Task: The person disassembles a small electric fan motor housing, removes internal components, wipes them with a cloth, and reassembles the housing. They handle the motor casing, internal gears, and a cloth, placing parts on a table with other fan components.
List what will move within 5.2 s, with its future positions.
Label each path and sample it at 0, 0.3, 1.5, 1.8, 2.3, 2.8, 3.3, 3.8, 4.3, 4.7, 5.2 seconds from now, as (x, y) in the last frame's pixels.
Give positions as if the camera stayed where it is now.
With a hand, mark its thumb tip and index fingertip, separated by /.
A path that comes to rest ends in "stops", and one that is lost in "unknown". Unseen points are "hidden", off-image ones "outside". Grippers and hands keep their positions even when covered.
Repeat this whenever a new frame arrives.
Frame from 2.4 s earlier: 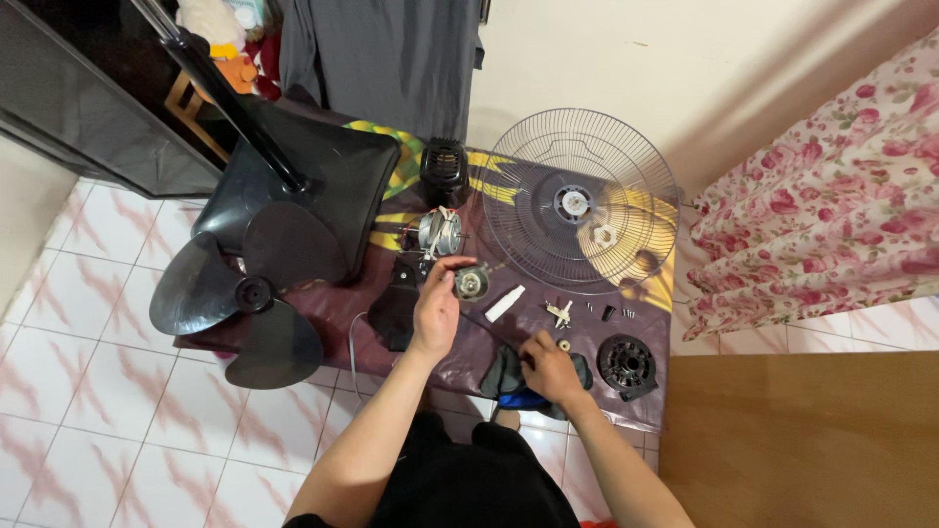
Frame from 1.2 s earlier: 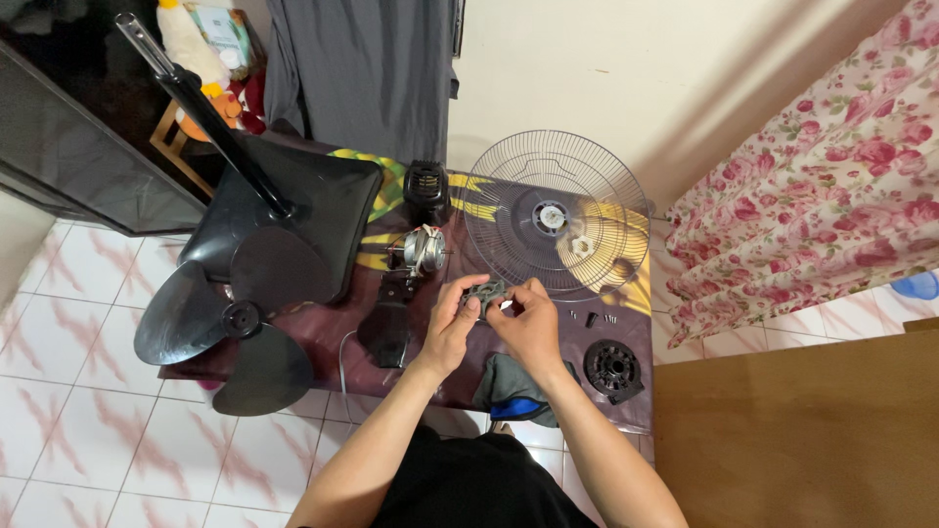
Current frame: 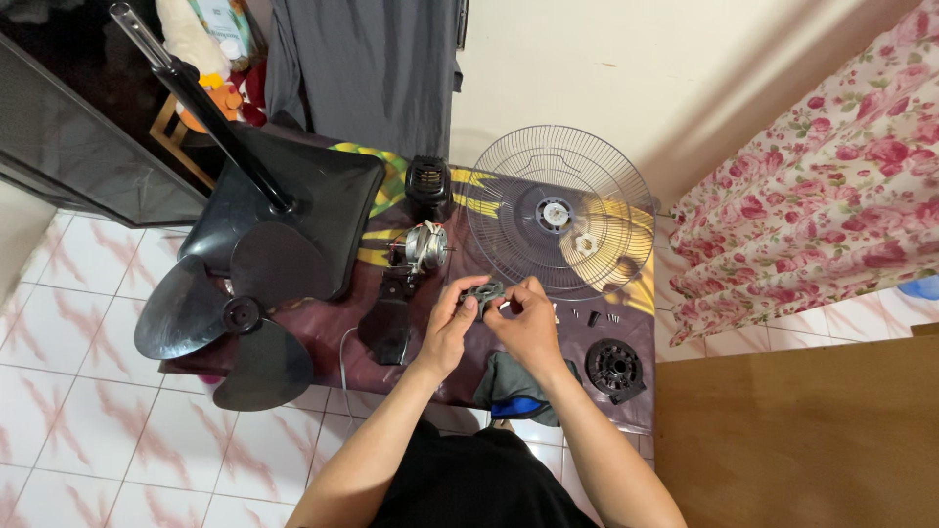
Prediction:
gray metal gearbox housing: (483, 295) (482, 294) (484, 299) (484, 303) (480, 298) (478, 299) (476, 300) (466, 299) (459, 308) (461, 323) (487, 321)
white plastic gear: hidden hidden (501, 307) (500, 313) (493, 310) (489, 306) (485, 301) (473, 302) (459, 308) (461, 324) (487, 322)
left hand: (475, 297)/(486, 282) (470, 296)/(483, 281) (463, 300)/(484, 274) (457, 304)/(483, 278) (450, 300)/(477, 274) (446, 291)/(476, 271) (448, 291)/(479, 273) (436, 290)/(466, 276) (433, 298)/(459, 286) (438, 314)/(460, 305) (464, 312)/(487, 304)
right hand: (490, 307)/(501, 306) (489, 306)/(500, 306) (522, 307)/(525, 313) (532, 314)/(533, 319) (530, 318)/(532, 326) (515, 320)/(523, 320) (519, 302)/(525, 304) (545, 308)/(544, 312) (526, 336)/(530, 335) (540, 347)/(543, 343) (516, 380)/(520, 377)

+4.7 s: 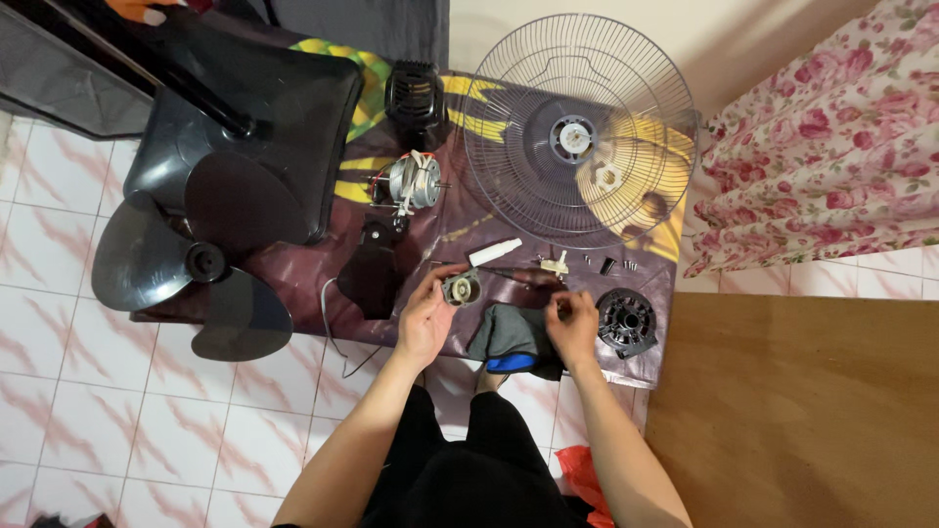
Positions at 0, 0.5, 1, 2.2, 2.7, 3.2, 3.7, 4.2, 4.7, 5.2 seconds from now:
gray metal gearbox housing: (461, 289) (490, 289) (517, 294) (515, 292) (477, 276) (454, 281) (467, 295) (527, 296) (536, 297) (535, 311)
white plastic gear: (461, 290) (493, 295) (517, 322) (532, 329) (540, 298) (507, 298) (557, 303) (615, 323) (623, 337) (623, 337)
left hand: (434, 280)/(460, 267) (464, 279)/(491, 268) (495, 296)/(512, 272) (509, 311)/(514, 276) (450, 283)/(471, 249) (432, 286)/(449, 255) (448, 298)/(461, 272) (508, 297)/(519, 275) (517, 300)/(524, 272) (510, 308)/(531, 282)
right hand: (551, 300)/(555, 296) (523, 332)/(527, 330) (524, 322)/(534, 311) (529, 309)/(542, 307) (551, 293)/(554, 296) (507, 294)/(518, 299) (561, 306)/(568, 308) (616, 320)/(621, 328) (576, 331)/(581, 323) (532, 342)/(534, 337)

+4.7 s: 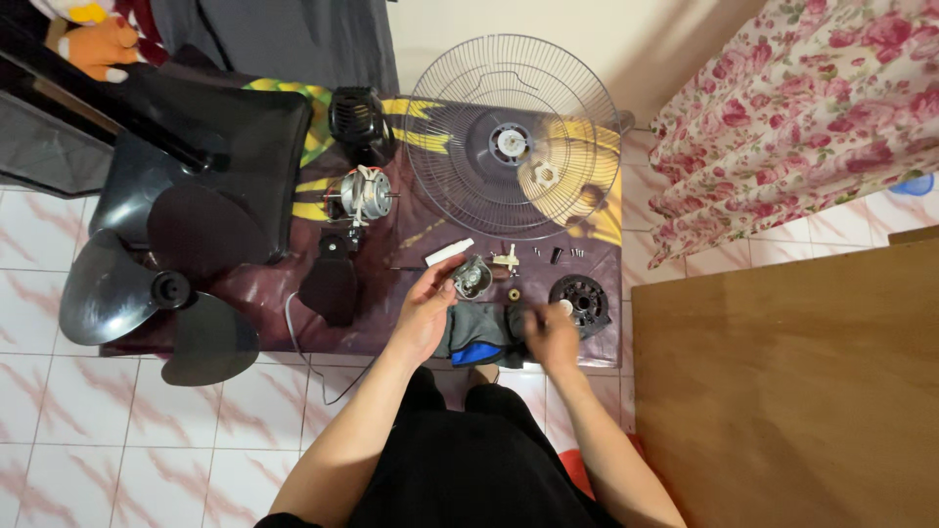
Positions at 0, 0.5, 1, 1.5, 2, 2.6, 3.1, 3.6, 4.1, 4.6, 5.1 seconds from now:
gray metal gearbox housing: (472, 279) (462, 285) (456, 298) (458, 286) (454, 302) (459, 308) (465, 318) (471, 282) (457, 275) (449, 301) (462, 321)
gray and blue cloth: (484, 334) (478, 335) (467, 351) (317, 523) stops
left hand: (453, 282)/(460, 258) (436, 283)/(457, 259) (431, 288)/(461, 273) (424, 280)/(450, 271) (426, 279)/(452, 276) (432, 344)/(445, 276) (450, 343)/(452, 288) (441, 315)/(455, 274) (457, 302)/(453, 274) (445, 347)/(432, 283) (451, 366)/(440, 308)
right hand: (526, 315)/(531, 307) (489, 332)/(490, 327) (488, 322)/(493, 323) (495, 294)/(486, 286) (454, 333)/(477, 271) (466, 331)/(483, 282) (471, 344)/(487, 293) (499, 292)/(491, 267) (483, 294)/(479, 264) (464, 318)/(471, 295) (484, 304)/(482, 281)

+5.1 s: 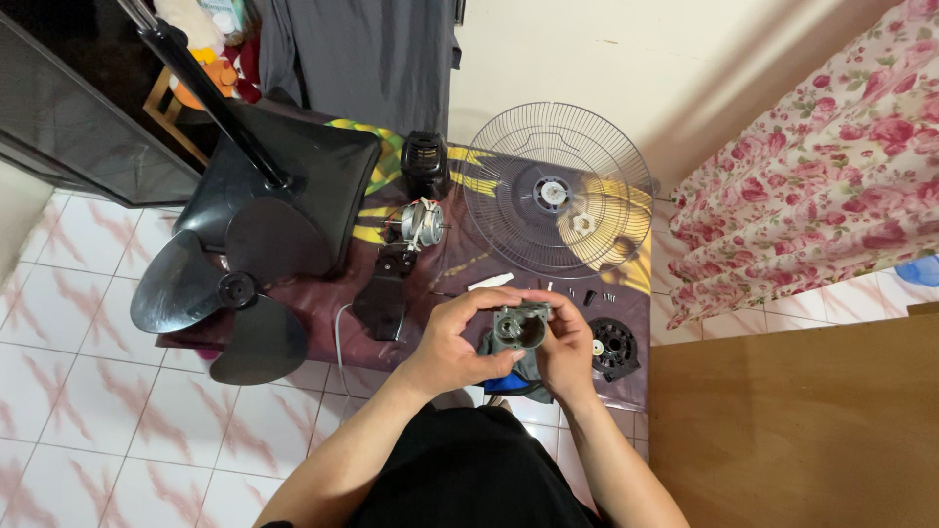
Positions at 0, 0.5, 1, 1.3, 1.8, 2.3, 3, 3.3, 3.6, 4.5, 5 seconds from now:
gray metal gearbox housing: (519, 326) (523, 330) (518, 320) (520, 322) (519, 322) (520, 318) (511, 310) (478, 268) (479, 268) (454, 271) (429, 308)
gray and blue cloth: (512, 378) (512, 378) (512, 378) (512, 378) (512, 378) (512, 378) (512, 378) (512, 378) (512, 378) (512, 378) (511, 316)
small white plastic crank: hidden hidden hidden hidden hidden hidden hidden (509, 309) (507, 305) (501, 306) (470, 327)
left hand: (516, 356)/(514, 302) (521, 357)/(516, 306) (518, 343)/(509, 297) (520, 347)/(509, 298) (521, 344)/(510, 296) (521, 342)/(510, 294) (515, 338)/(501, 289) (478, 288)/(469, 261) (463, 276)/(463, 269) (450, 281)/(443, 275) (434, 323)/(421, 296)
right hand: (532, 320)/(533, 298) (517, 328)/(520, 301) (520, 326)/(514, 316) (521, 317)/(518, 305) (507, 335)/(508, 309) (507, 337)/(505, 321) (515, 331)/(511, 320) (512, 325)/(513, 321) (507, 320)/(514, 317) (506, 323)/(509, 325) (468, 337)/(476, 335)

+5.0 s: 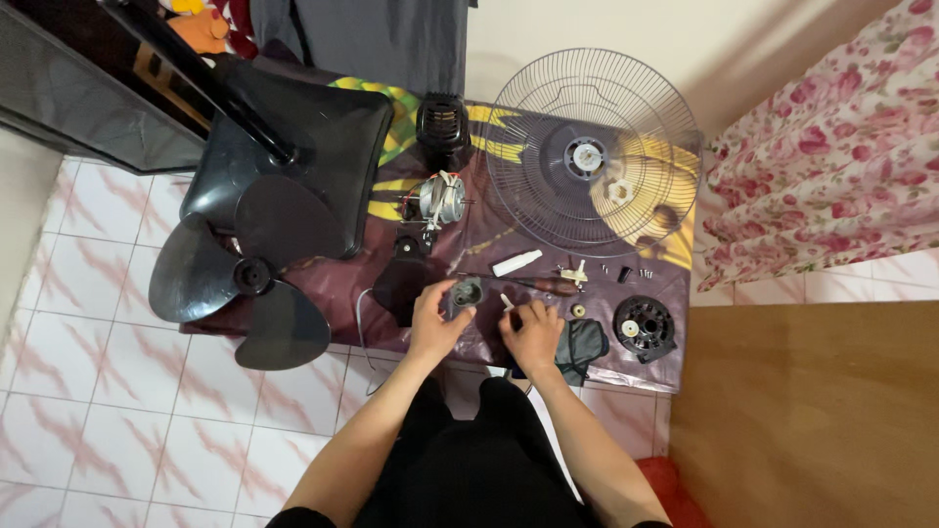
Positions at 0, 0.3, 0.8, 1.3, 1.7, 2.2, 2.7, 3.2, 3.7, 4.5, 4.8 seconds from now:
gray metal gearbox housing: (465, 295) (468, 300) (466, 299) (472, 294) (469, 292) (472, 294) (473, 294) (475, 318) (444, 309) (466, 325) (467, 327)
gray and blue cloth: (577, 349) (568, 336) (550, 337) (560, 342) (563, 339) (561, 349) (559, 353) (549, 356) (538, 358) stops
left hand: (472, 310)/(456, 281) (472, 314)/(462, 280) (469, 313)/(457, 282) (477, 312)/(460, 278) (485, 309)/(456, 276) (489, 303)/(458, 281) (489, 303)/(465, 285) (489, 330)/(464, 306) (458, 323)/(428, 299) (474, 343)/(455, 311) (477, 345)/(459, 314)
right hand: (505, 317)/(514, 315) (498, 316)/(506, 314) (520, 339)/(522, 329) (522, 330)/(526, 331) (532, 343)/(534, 325) (574, 347)/(570, 345) (561, 361)/(566, 358) (556, 357)/(561, 352) (545, 330)/(549, 315) (551, 280)/(549, 275) (589, 272)/(585, 265)

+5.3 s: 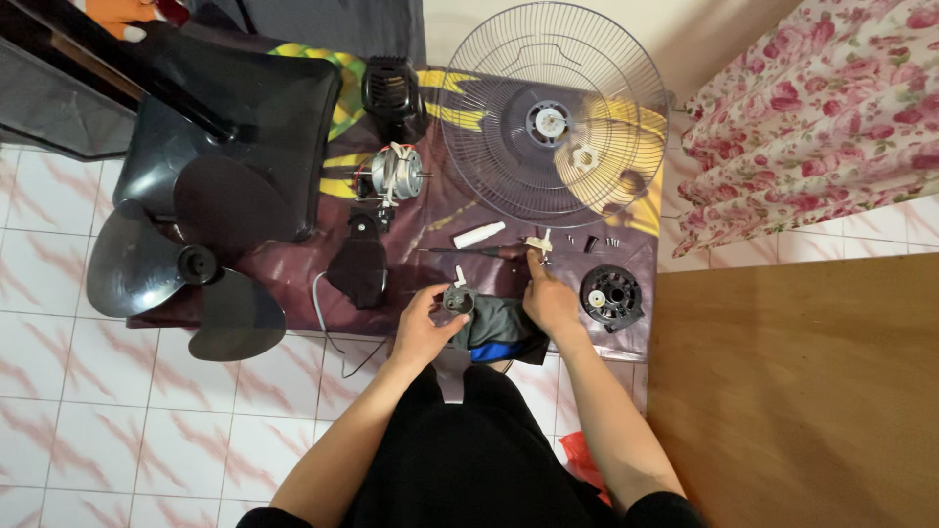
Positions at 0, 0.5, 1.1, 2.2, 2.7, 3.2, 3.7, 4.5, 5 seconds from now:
gray metal gearbox housing: (458, 299) (471, 305) (481, 296) (458, 287) (446, 290) (456, 278) (472, 262) (414, 263) (421, 276)
cream plastic gearbox cover: (538, 243) (538, 243) (538, 243) (538, 243) (544, 245) (542, 243) (542, 244) (507, 277) (493, 286)
white plastic pin shaft: (546, 243) (546, 243) (546, 243) (546, 243) (552, 243) (551, 237) (514, 264) (442, 314) hidden
left hand: (465, 319)/(448, 286) (480, 320)/(460, 289) (489, 316)/(465, 277) (468, 303)/(441, 267) (453, 311)/(426, 273) (464, 300)/(442, 260) (481, 283)/(462, 246) (423, 277)/(400, 251) (429, 296)/(404, 266)
right hand: (531, 284)/(532, 249) (533, 303)/(530, 272) (513, 333)/(515, 304) (520, 310)/(521, 308) (555, 243)/(569, 233) (544, 248)/(552, 230) (545, 255)/(561, 222) (519, 284)/(524, 270) (443, 309)/(453, 302)

